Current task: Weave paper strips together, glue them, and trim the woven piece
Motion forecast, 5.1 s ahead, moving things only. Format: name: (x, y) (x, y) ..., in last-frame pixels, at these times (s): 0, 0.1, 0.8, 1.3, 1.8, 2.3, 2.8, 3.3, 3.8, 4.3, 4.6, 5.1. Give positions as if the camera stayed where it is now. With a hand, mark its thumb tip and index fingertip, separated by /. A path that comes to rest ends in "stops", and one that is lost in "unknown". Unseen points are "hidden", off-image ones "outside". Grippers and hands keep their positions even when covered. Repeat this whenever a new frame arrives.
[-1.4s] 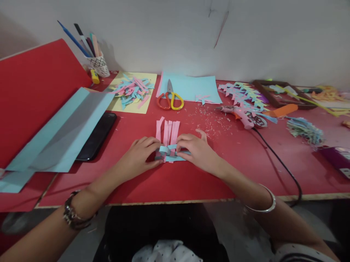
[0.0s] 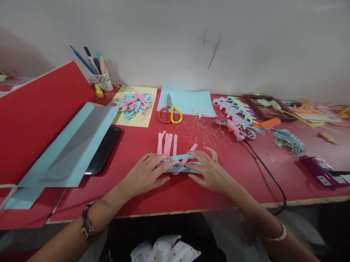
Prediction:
woven pink and blue paper strips: (175, 159) (176, 159) (181, 159) (182, 160) (182, 159) (185, 161) (184, 162) (182, 161) (174, 162) (171, 161) (169, 159) (166, 160)
left hand: (167, 173)/(174, 162) (174, 172)/(175, 151) (179, 169)/(181, 156) (178, 170)/(180, 156) (178, 170)/(180, 156) (179, 166)/(183, 155) (181, 170)/(182, 155) (187, 176)/(181, 150) (165, 172)/(168, 156) (166, 173)/(168, 156) (166, 173)/(168, 156) (157, 176)/(160, 159)
right hand: (190, 173)/(183, 167) (190, 173)/(183, 169) (191, 145)/(186, 144) (199, 153)/(193, 149) (198, 151)/(199, 153) (191, 143)/(194, 146) (189, 150)/(191, 148) (182, 148)/(184, 144) (187, 181)/(183, 171) (176, 179)/(176, 170) (171, 176)/(171, 168) (169, 176)/(169, 169)

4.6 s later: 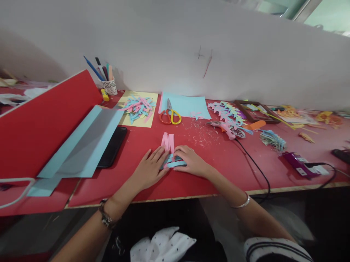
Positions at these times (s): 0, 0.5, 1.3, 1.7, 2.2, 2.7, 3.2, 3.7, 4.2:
woven pink and blue paper strips: (171, 154) (168, 155) (172, 157) (173, 155) (170, 146) (168, 132) (169, 138) (159, 126) (168, 131)
left hand: (168, 166)/(169, 152) (161, 169)/(162, 155) (159, 167)/(157, 157) (164, 161)/(161, 150) (171, 157)/(167, 160) (167, 141)/(164, 144) (167, 144)/(164, 147) (161, 131)/(158, 134) (173, 137)/(169, 140)
right hand: (172, 169)/(173, 162) (171, 169)/(170, 163) (172, 169)/(173, 159) (175, 167)/(170, 157) (176, 159)/(167, 151) (172, 142)/(173, 140) (168, 150)/(175, 150) (184, 122)/(171, 129) (172, 129)/(166, 135)

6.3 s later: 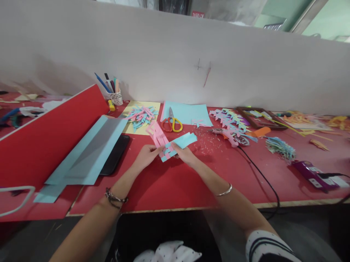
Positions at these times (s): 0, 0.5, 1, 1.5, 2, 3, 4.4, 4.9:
woven pink and blue paper strips: (168, 145) (176, 157) (176, 157) (176, 159) stops
left hand: (166, 146)/(159, 157) (173, 162)/(173, 146) (178, 170)/(177, 154) (177, 173)/(177, 155) (178, 177)/(179, 159) (171, 175)/(176, 164) (174, 176)/(178, 169) (173, 176)/(178, 170)

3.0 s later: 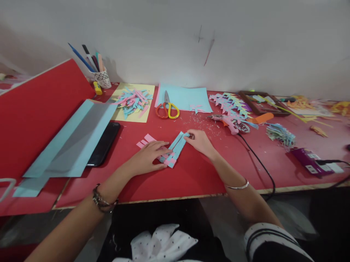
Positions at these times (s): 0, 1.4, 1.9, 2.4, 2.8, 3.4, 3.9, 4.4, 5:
woven pink and blue paper strips: (172, 150) (172, 151) (173, 150) (173, 150) (173, 150) (170, 154) (165, 153) stops
left hand: (166, 165)/(172, 153) (170, 165)/(174, 158) (169, 165)/(174, 159) (169, 165)/(174, 159) (168, 164)/(174, 158) (163, 166)/(170, 163) (163, 178)/(166, 169) (167, 189)/(167, 169) (166, 192)/(168, 168)
right hand: (185, 138)/(187, 140) (184, 138)/(187, 141) (187, 141)/(187, 142) (188, 141)/(187, 142) (189, 141)/(187, 141) (183, 144)/(180, 145) (175, 163)/(172, 158) (174, 162)/(172, 159) (170, 159)/(171, 160)

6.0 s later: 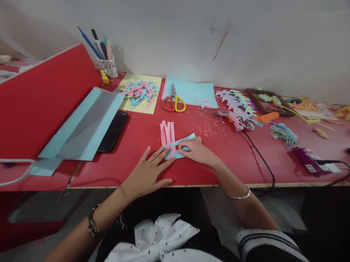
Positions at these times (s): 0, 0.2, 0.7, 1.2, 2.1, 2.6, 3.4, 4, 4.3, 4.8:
right hand: (178, 150)/(180, 154) (179, 150)/(181, 154) (183, 150)/(187, 152) (201, 144)/(198, 144) (183, 145)/(177, 140) (176, 140)/(179, 146) (175, 143)/(176, 147) (176, 146)/(179, 150) (176, 146)/(180, 150) (183, 144)/(187, 149)

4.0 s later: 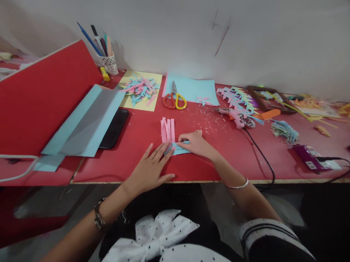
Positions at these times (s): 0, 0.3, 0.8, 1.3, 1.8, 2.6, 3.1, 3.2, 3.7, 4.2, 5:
left hand: (175, 175)/(174, 149) (175, 174)/(174, 150) (175, 174)/(174, 150) (175, 175)/(173, 150) (169, 161)/(166, 143) (166, 155)/(165, 142) (163, 155)/(165, 154) (163, 156)/(165, 154) (161, 156)/(163, 157) stops
right hand: (176, 143)/(179, 146) (177, 142)/(180, 146) (184, 141)/(188, 146) (199, 138)/(200, 141) (171, 155)/(168, 143) (170, 156)/(168, 145) (169, 155)/(168, 145) (169, 155)/(168, 145) (168, 155)/(168, 156) (168, 154)/(168, 155) (169, 140)/(166, 135)

